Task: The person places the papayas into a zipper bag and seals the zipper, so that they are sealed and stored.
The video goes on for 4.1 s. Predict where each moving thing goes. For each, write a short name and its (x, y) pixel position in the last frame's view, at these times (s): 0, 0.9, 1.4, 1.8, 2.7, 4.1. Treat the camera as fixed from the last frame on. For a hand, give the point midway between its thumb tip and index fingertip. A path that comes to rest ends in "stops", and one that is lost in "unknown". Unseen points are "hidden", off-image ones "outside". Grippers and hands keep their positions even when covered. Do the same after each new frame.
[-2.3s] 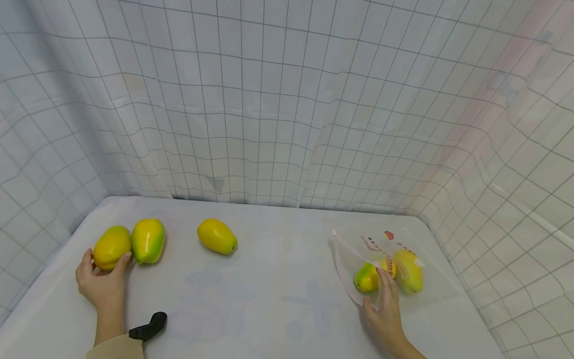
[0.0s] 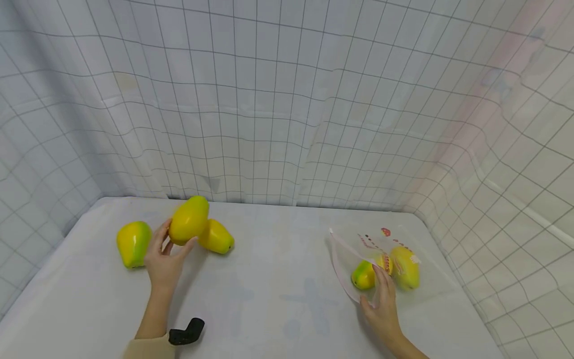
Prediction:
yellow papaya: (189, 219) (270, 237) (307, 254) (321, 260) (340, 262) (349, 254)
left hand: (174, 229) (253, 243) (290, 257) (304, 261) (324, 260) (333, 254)

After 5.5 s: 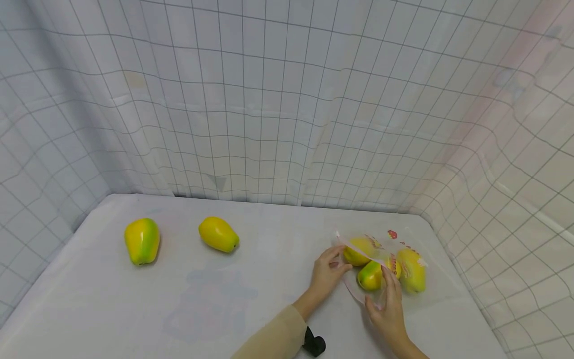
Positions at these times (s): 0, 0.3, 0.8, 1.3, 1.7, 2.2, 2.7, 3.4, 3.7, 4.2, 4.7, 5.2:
yellow-green papaya: (143, 241) (143, 241) (143, 241) (143, 241) (143, 241) (143, 241) (142, 241) (142, 241) (141, 242) (159, 228) (214, 222) (271, 236)
left hand: (339, 255) (327, 252) (296, 244) (251, 237) (200, 234) (144, 241) (131, 244) (132, 244) (132, 244) (147, 237) (198, 232) (253, 244)

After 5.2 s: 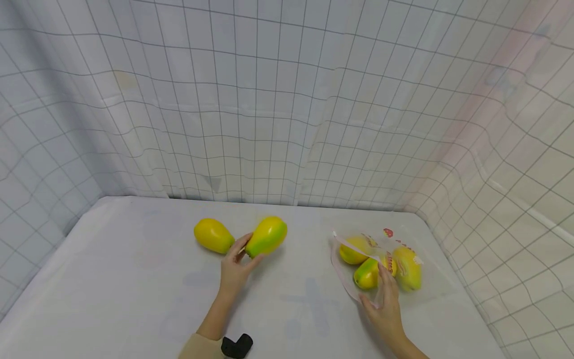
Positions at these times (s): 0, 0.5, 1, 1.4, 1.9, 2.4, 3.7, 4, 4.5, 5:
yellow-green papaya: (266, 236) (302, 250) (323, 262) (329, 262) (338, 259) (343, 257) (351, 250) (354, 250) (358, 247) (360, 245)
left hand: (249, 245) (284, 255) (307, 264) (313, 264) (323, 260) (329, 258) (332, 254) (334, 253) stops

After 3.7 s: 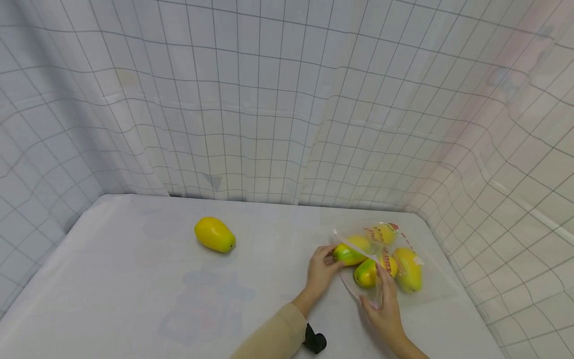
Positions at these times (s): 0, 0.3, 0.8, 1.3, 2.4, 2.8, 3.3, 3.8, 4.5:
left hand: (333, 253) (335, 252) (337, 251) (337, 249) (318, 244) (298, 236) (269, 227) (235, 220) (200, 222)

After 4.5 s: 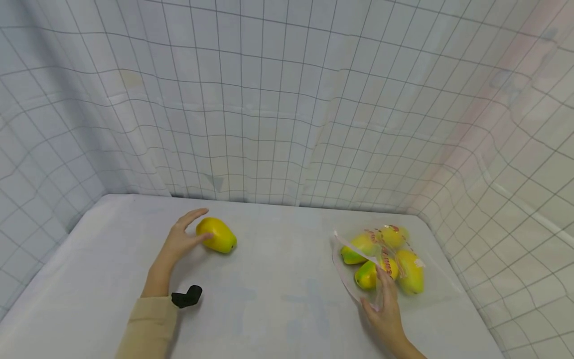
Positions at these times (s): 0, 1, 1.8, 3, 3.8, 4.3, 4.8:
yellow papaya: (217, 235) (221, 235) (253, 240) (327, 263) (348, 275) (357, 279) (362, 279)
left hand: (202, 222) (202, 231) (235, 238) (309, 260) (331, 271) (342, 274) (349, 274)

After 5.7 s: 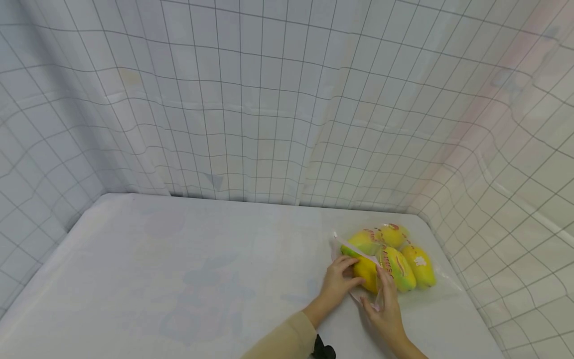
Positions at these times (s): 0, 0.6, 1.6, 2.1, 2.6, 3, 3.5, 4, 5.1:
left hand: (354, 270) (357, 268) (325, 243) (322, 233) stops
right hand: (359, 283) (359, 283) (357, 283) (356, 283) (355, 284) (357, 280) (348, 236) (332, 223) (324, 231)

